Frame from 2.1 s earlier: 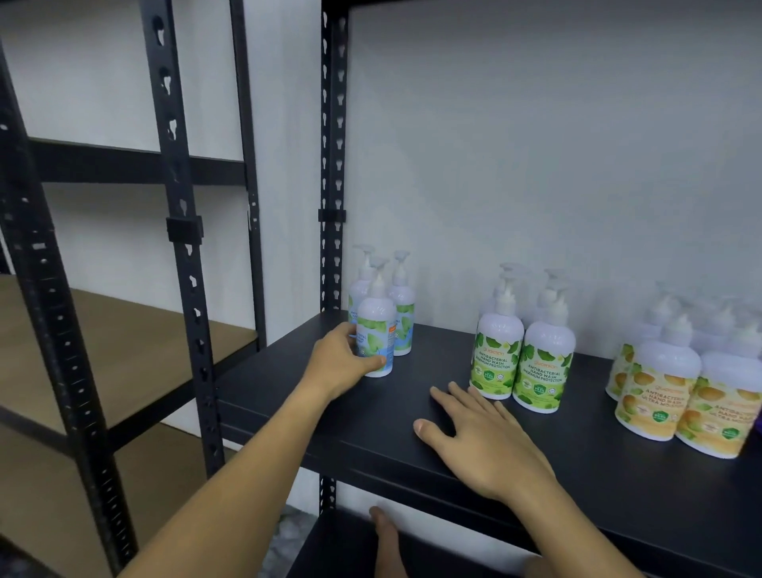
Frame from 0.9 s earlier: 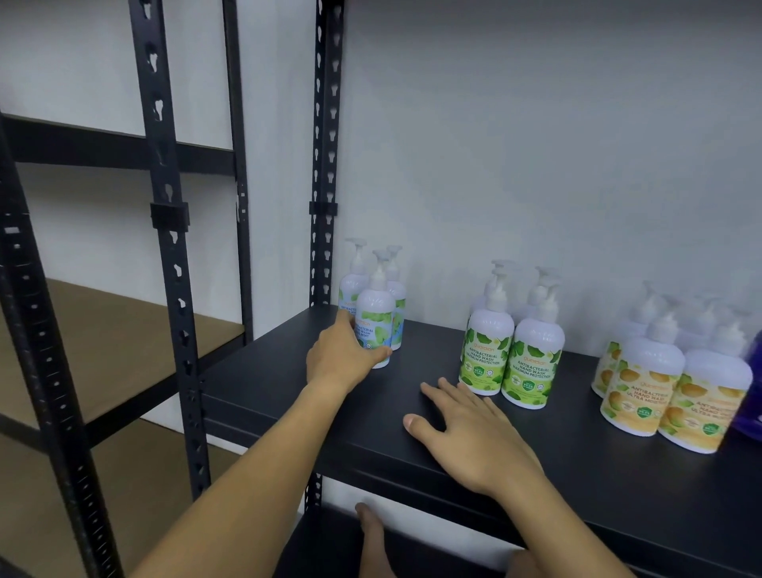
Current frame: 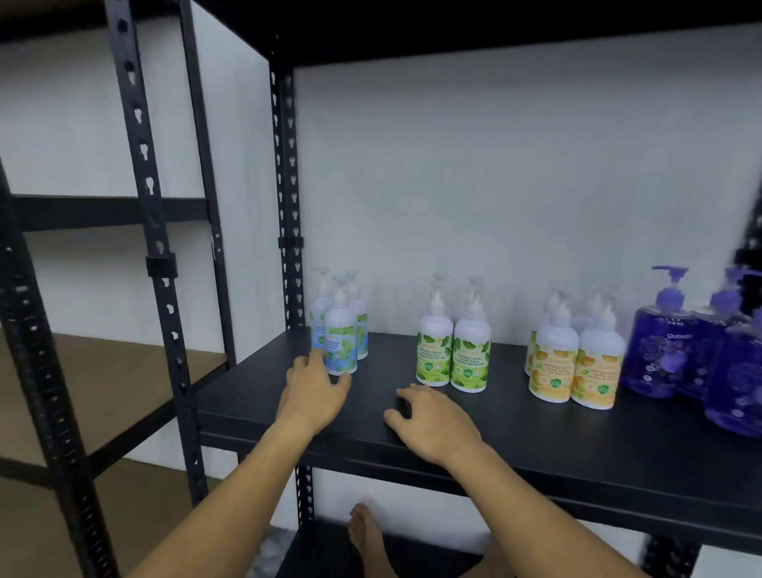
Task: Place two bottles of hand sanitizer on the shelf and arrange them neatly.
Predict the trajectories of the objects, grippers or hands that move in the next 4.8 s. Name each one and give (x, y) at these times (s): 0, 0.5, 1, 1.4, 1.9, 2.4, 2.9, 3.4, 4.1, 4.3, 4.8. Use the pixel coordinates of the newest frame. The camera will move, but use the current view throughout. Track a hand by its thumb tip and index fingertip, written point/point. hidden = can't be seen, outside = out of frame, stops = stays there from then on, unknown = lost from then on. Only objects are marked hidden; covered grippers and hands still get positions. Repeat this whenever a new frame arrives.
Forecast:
left hand: (346, 370)/(328, 354) (417, 374)/(404, 351) (617, 438)/(598, 405) outside outside outside outside outside outside outside outside
right hand: (386, 409)/(396, 393) (486, 426)/(495, 402) (705, 486)/(710, 454) outside outside outside unknown

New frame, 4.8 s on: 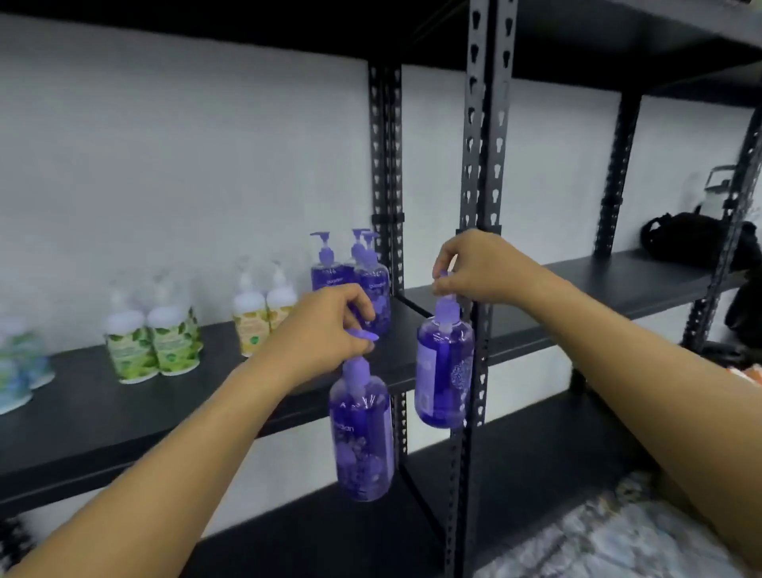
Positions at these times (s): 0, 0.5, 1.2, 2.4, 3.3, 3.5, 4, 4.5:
purple pump bottle: (362, 431) (302, 365) (278, 365) (357, 308) (354, 315) (352, 310) (373, 311) (387, 307)
purple pump bottle: (444, 369) (354, 295) (330, 296) (326, 293) (326, 293) (326, 293) (326, 293) (334, 293)
left hand: (373, 346)/(374, 323) (315, 276)/(313, 253) (285, 278)/(287, 258) (354, 239)/(362, 224) (313, 318)/(317, 305) (312, 339)/(313, 322) (323, 344)/(314, 326) (349, 321)/(316, 300)
right hand: (435, 288)/(441, 286) (341, 235)/(347, 230) (322, 250)/(332, 242) (400, 339)/(406, 324) (382, 324)/(396, 304) (330, 324)/(374, 288) (360, 323)/(385, 284) (383, 318)/(399, 286)

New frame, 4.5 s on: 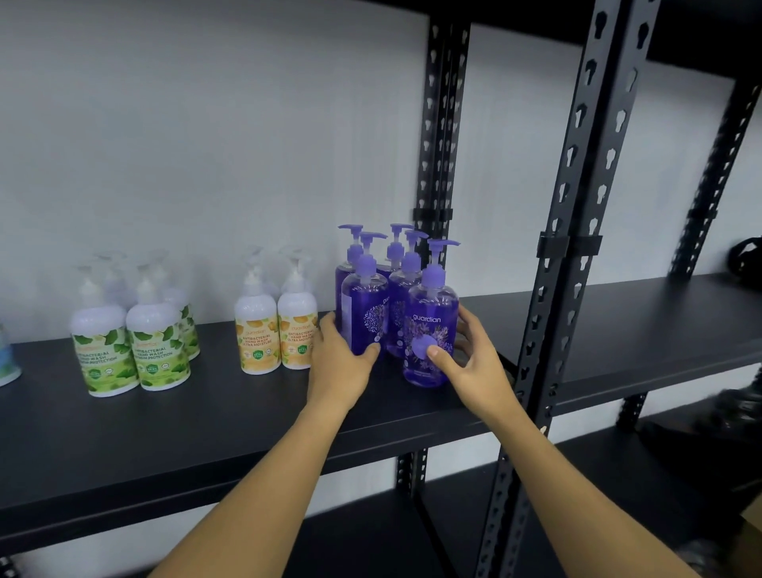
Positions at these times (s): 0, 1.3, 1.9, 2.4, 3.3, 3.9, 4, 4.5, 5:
left hand: (379, 343)/(339, 311) (379, 333)/(334, 283) (384, 332)/(344, 281) (385, 335)/(346, 283) (374, 344)/(336, 290) (451, 477)/(444, 421) (484, 534)/(477, 472) outside outside
right hand: (425, 347)/(449, 304) (414, 363)/(464, 292) (415, 363)/(462, 291) (414, 362)/(460, 290) (423, 350)/(467, 297) (516, 504)/(540, 450) (557, 563)/(580, 505) outside outside

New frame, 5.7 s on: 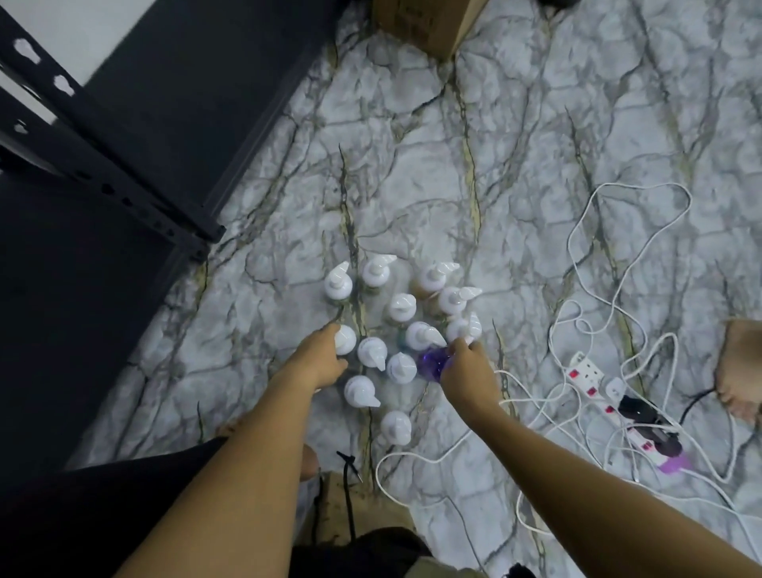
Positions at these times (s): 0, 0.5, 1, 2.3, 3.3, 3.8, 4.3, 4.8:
purple pump bottle: (435, 364) (453, 367) (453, 337) hidden hidden hidden hidden hidden
white pump bottle with green label: (344, 341) (334, 339) (291, 315) hidden hidden hidden hidden hidden
left hand: (344, 360)/(335, 324) (332, 341)/(335, 317) (284, 284)/(283, 270) unknown
right hand: (451, 362)/(451, 355) (465, 358)/(455, 336) (447, 291)/(435, 252) unknown

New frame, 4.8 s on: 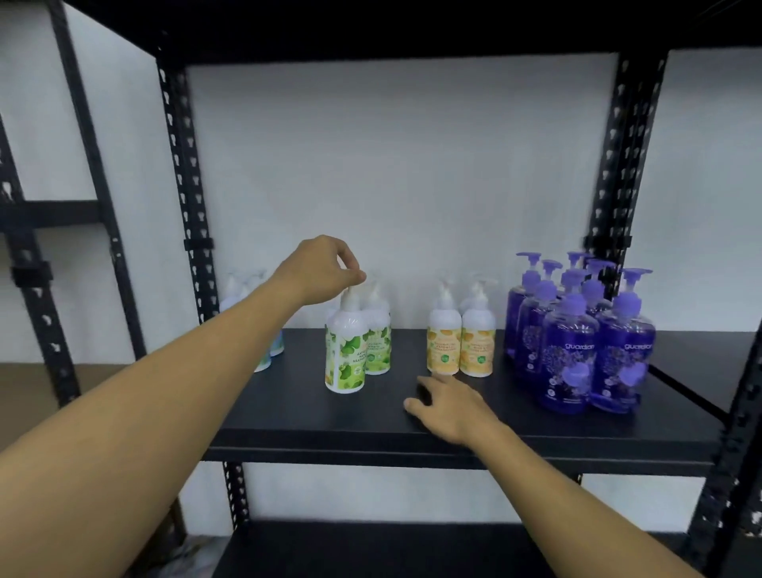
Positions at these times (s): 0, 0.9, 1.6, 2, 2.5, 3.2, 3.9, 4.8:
white pump bottle with green label: (345, 350) (329, 353) (329, 354) (331, 355) (332, 353) (334, 353) (335, 352) (341, 353)
left hand: (363, 271)/(354, 271) (332, 281)/(339, 282) (308, 316)/(298, 298) (350, 364)/(323, 337) (346, 364)/(324, 336) (344, 364)/(324, 341) (347, 365)/(325, 338) (592, 380)/(550, 336)
right hand: (406, 397)/(418, 374) (406, 394)/(416, 371) (406, 394)/(415, 371) (405, 394)/(415, 371) (405, 394)/(415, 371) (404, 394)/(415, 371) (405, 395)/(416, 374) (626, 384)/(646, 356)

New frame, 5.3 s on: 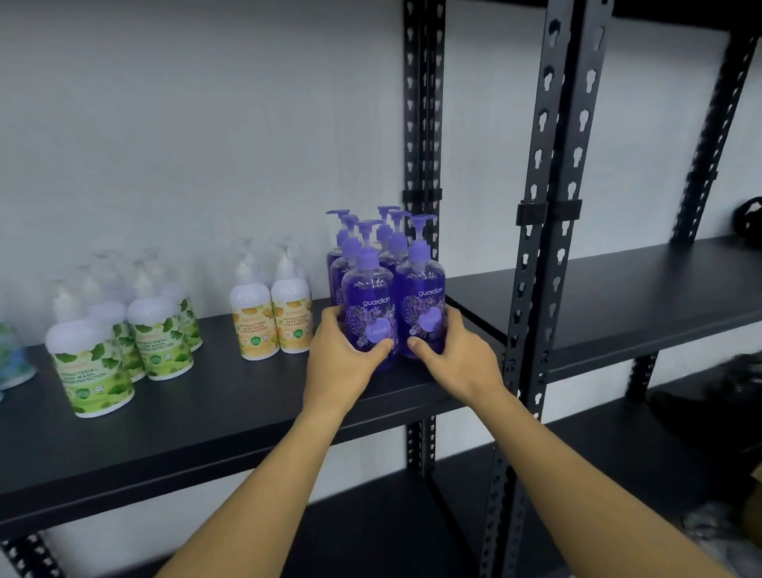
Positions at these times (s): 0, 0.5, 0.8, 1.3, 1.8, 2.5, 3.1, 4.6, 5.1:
purple pump bottle: (369, 310) (369, 311) (367, 313) (372, 336) stops
white pump bottle with green label: hidden hidden hidden hidden outside outside outside outside (205, 514)
white pump bottle with orange label: hidden hidden hidden hidden outside outside outside outside (219, 566)
left hand: (393, 340)/(354, 305) (394, 341)/(353, 304) (395, 347)/(354, 309) (374, 405)/(358, 370) outside/(506, 574) outside outside (462, 554)/(473, 522) (197, 408)/(207, 365)
right hand: (412, 335)/(439, 306) (412, 338)/(435, 305) (412, 342)/(437, 306) (457, 394)/(473, 355) outside outside outside (550, 541)/(537, 514) (302, 348)/(292, 331)

